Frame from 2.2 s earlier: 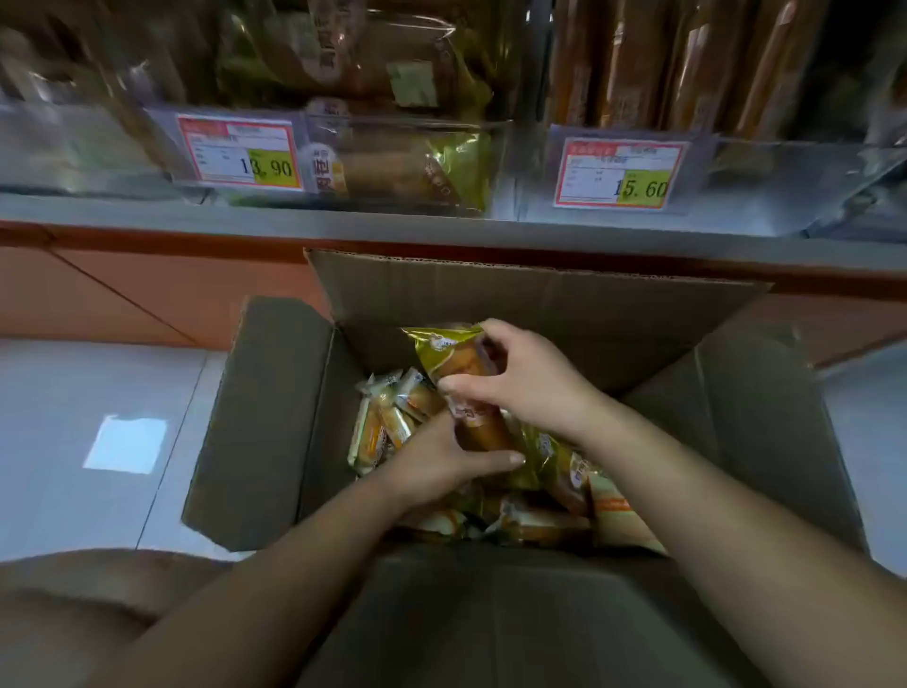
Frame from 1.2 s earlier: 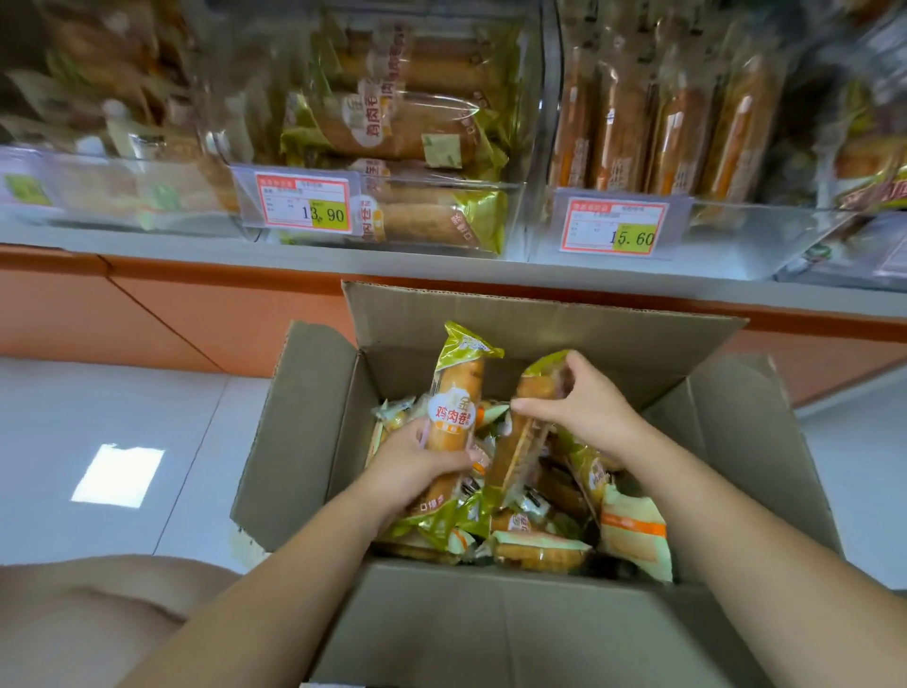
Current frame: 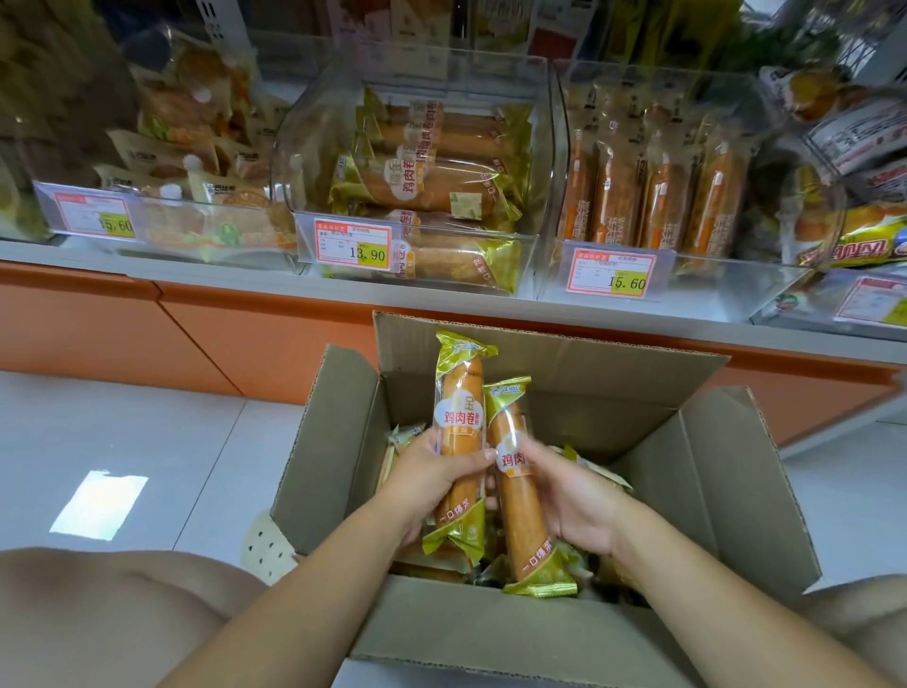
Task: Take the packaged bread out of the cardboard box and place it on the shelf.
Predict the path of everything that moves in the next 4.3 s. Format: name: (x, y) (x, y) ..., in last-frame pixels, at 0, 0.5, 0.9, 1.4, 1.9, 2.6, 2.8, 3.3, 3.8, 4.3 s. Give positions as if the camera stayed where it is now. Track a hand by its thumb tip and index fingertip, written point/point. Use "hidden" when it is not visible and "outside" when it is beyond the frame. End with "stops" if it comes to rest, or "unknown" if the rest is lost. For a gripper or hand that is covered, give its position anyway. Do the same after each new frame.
green-ended chicken roll bread pack: (459, 443) (420, 354) (232, 162) (255, 189) (274, 192) (383, 93) (416, 187) (405, 215) (412, 221) (412, 221)
green-ended chicken roll bread pack: (522, 489) (516, 417) (393, 49) (411, 201) (417, 208) (424, 178) stops
left hand: (494, 455)/(483, 440) (462, 356)/(448, 342) (289, 159)/(272, 152) (300, 181)/(290, 173) (321, 186)/(309, 183) (281, 86)/(230, 35) (298, 143)/(285, 102) (334, 202)/(334, 201) (363, 209)/(365, 187) (461, 437)/(464, 412)
right hand: (507, 450)/(490, 452) (475, 414)/(489, 362) (377, 83)/(379, 21) (397, 217)/(388, 177) (415, 226)/(399, 175) (416, 145)/(388, 72) (430, 200)/(396, 163) (437, 221)/(427, 199) (456, 188)/(438, 143) (593, 468)/(593, 440)

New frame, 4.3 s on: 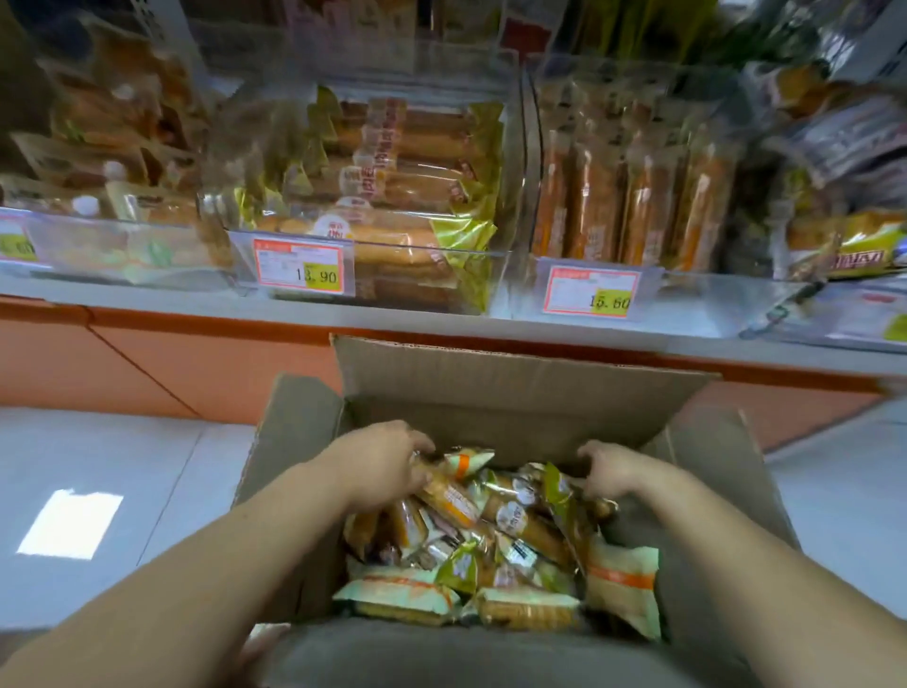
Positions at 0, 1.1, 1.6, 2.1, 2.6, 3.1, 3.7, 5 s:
green-ended chicken roll bread pack: (522, 525) (485, 517) (409, 519) (404, 511) (423, 510) (416, 470) (179, 190) (219, 106)
green-ended chicken roll bread pack: hidden hidden (517, 514) (516, 524) (536, 499) (548, 470) (372, 64) (393, 59)
left hand: (434, 471)/(438, 440) (491, 557)/(489, 527) (433, 506)/(423, 497) (427, 507)/(415, 491) (450, 495)/(438, 481) (444, 458)/(437, 436) (236, 153)/(203, 133) (252, 71)/(254, 60)
right hand: (578, 493)/(578, 460) (469, 506)/(480, 499) (528, 518)/(527, 488) (523, 543)/(530, 506) (539, 527)/(540, 502) (538, 508)/(539, 448) (365, 100)/(394, 58) (233, 150)/(240, 79)

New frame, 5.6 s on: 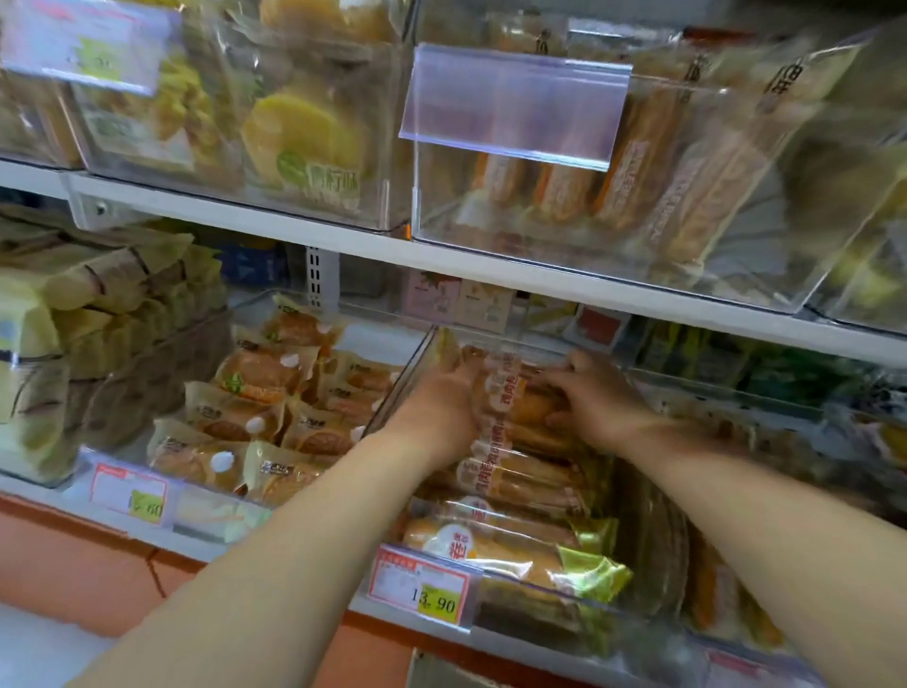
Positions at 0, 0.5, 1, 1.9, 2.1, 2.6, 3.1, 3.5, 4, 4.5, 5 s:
green-ended chicken roll bread pack: hidden hidden hidden outside outside outside outside outside outside outside (416, 595)
green-ended chicken roll bread pack: hidden hidden hidden outside outside outside outside outside outside outside (551, 462)
left hand: (472, 402)/(486, 347) (466, 430)/(481, 363) (567, 555)/(583, 499) outside outside outside outside outside outside outside outside/(420, 631)
right hand: (538, 411)/(524, 370) (563, 430)/(562, 386) (615, 559)/(602, 473) outside outside outside outside outside outside outside (533, 491)/(549, 406)

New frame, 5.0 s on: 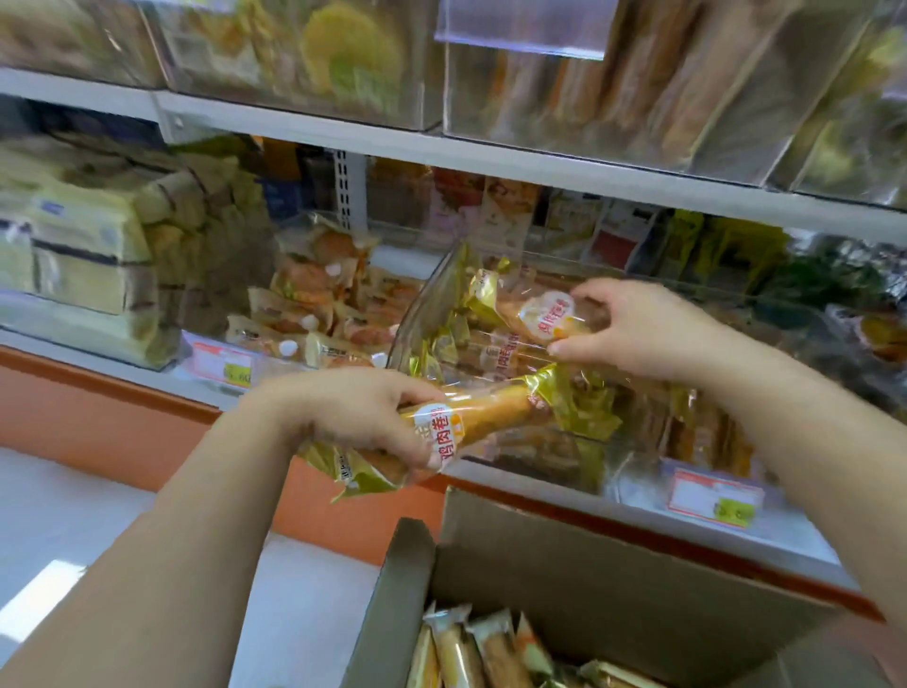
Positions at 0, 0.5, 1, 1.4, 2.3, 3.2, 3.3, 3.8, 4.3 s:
green-ended chicken roll bread pack: (451, 426) (437, 416) (452, 415) (510, 338) (524, 332) stops
green-ended chicken roll bread pack: (556, 319) (521, 309) (519, 301) (519, 301) hidden hidden hidden hidden hidden
small clear waffle bread pack: outside outside outside outside outside outside outside (621, 686) outside
left hand: (444, 471)/(456, 440) (431, 452)/(445, 425) (447, 452)/(456, 428) (473, 336)/(473, 294) (462, 345)/(468, 306) outside/(562, 661) outside/(543, 684) outside/(539, 673) outside
right hand: (541, 349)/(557, 291) (509, 326)/(514, 284) (511, 339)/(491, 334) (553, 360)/(540, 322) (567, 346)/(564, 310) outside/(645, 668) outside/(668, 686) outside/(640, 675) outside

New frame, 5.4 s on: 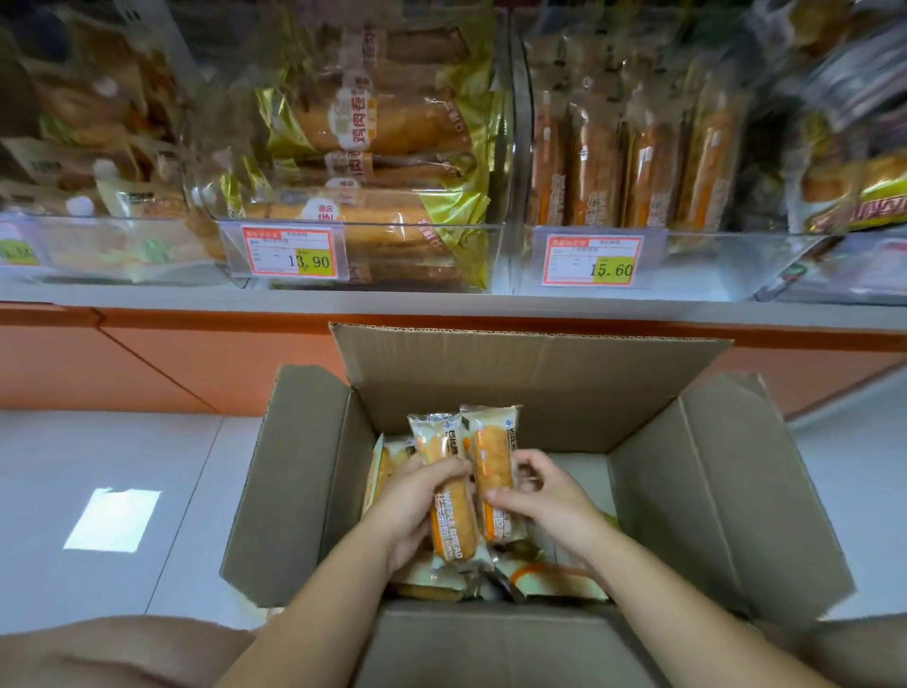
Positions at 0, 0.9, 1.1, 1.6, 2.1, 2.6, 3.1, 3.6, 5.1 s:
small clear waffle bread pack: (448, 489) (470, 200) (445, 201) (481, 209) (607, 123) (610, 193) (614, 194) (609, 183) (616, 177)
small clear waffle bread pack: (496, 475) (726, 56) (566, 182) (567, 180) (561, 182) stops
left hand: (471, 474)/(471, 467) (535, 127)/(494, 97) (495, 130)/(456, 110) (538, 134)/(501, 119) (621, 80)/(590, 29) (548, 201)/(540, 74) (547, 218)/(539, 91) (538, 246)/(540, 134) (451, 503)/(422, 468)
right hand: (486, 498)/(495, 466) (683, 74)/(732, 25) (552, 197)/(579, 167) (567, 182)/(587, 168) (618, 122)/(637, 58) (603, 230)/(612, 188) (605, 223)/(624, 201) (596, 218)/(626, 216) (509, 543)/(514, 495)

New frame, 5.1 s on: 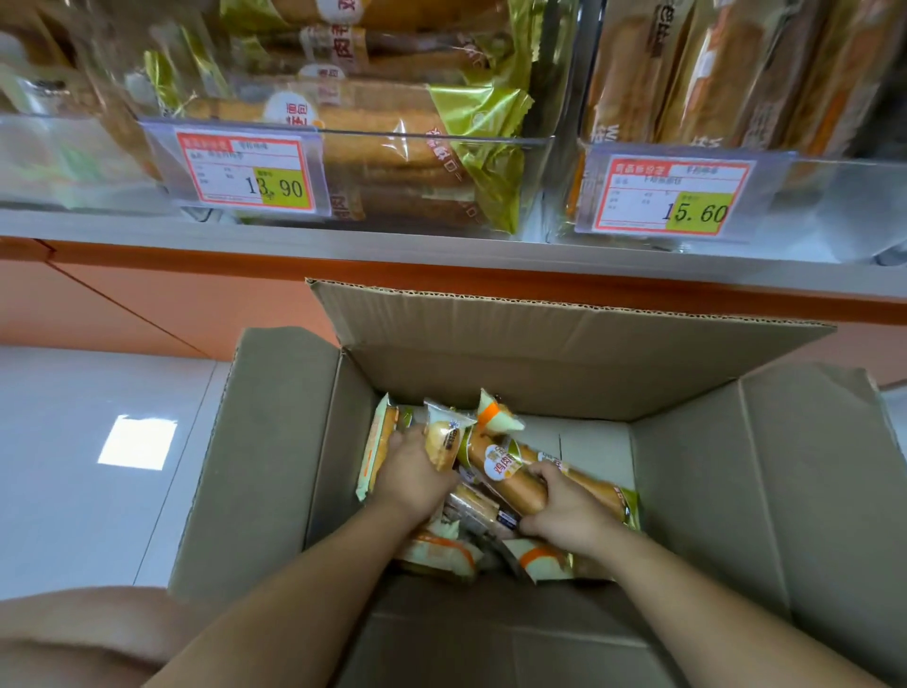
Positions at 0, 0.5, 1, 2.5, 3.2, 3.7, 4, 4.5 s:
green-ended chicken roll bread pack: (507, 475) (492, 470) (466, 481) outside outside outside outside outside
green-ended chicken roll bread pack: (588, 489) (588, 489) (547, 477) outside outside stops
left hand: (457, 475)/(427, 434) (516, 452)/(498, 471) (472, 445)/(455, 439) outside outside outside (168, 28)/outside (170, 31)/outside
right hand: (518, 522)/(526, 468) (494, 502)/(504, 478) (568, 496)/(567, 463) outside outside (351, 46)/outside (367, 21)/outside outside

